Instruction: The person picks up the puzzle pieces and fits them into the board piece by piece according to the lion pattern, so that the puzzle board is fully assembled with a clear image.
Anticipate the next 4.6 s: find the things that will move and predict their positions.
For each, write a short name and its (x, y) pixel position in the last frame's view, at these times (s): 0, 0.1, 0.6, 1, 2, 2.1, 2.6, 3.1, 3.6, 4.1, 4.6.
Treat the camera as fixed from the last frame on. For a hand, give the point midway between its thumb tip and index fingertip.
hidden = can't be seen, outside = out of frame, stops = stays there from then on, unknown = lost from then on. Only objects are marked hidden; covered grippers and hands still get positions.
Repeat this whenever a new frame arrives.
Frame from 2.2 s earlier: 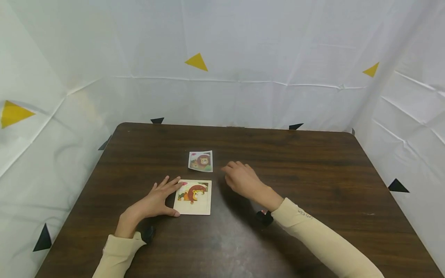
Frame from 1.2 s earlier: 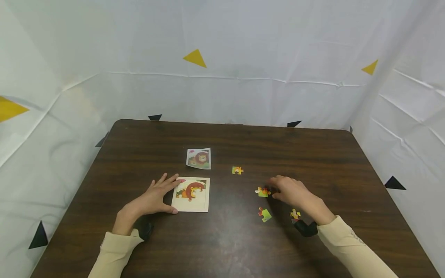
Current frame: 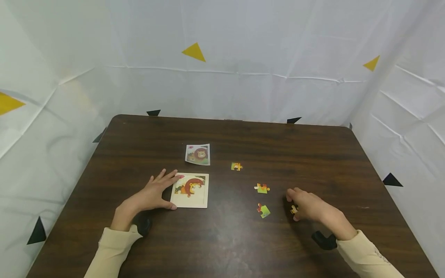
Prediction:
lion face and mane puzzle piece: (294, 210) (291, 208) (291, 208) (290, 206) (235, 177) (226, 177) (201, 187) (199, 189) stops
right hand: (289, 208) (287, 206) (290, 205) (289, 206) (240, 182) (232, 181) (207, 188) (205, 189) (205, 190) (203, 192) (200, 195)

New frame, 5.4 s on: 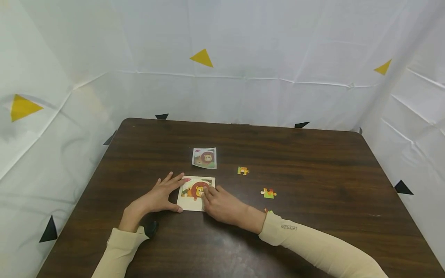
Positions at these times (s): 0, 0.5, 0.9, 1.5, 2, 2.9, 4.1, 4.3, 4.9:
right hand: (206, 198) (207, 199) (207, 199) (207, 199) (208, 199) (255, 164) (243, 170) (243, 170) (246, 176)

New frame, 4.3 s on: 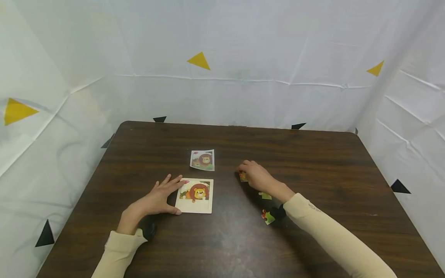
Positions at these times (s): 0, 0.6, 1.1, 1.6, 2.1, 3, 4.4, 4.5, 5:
orange lion cub puzzle piece: (243, 177) (243, 178) (235, 176) (196, 196) (183, 202) stops
right hand: (241, 171) (244, 177) (237, 177) (202, 198) (191, 204) stops

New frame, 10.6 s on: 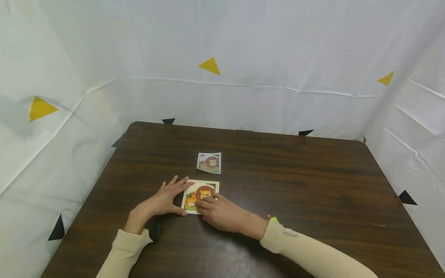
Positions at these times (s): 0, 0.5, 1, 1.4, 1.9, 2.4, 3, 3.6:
right hand: (202, 210) (202, 208) (202, 211) (204, 212) (202, 214) (200, 215) (202, 212) (218, 199)

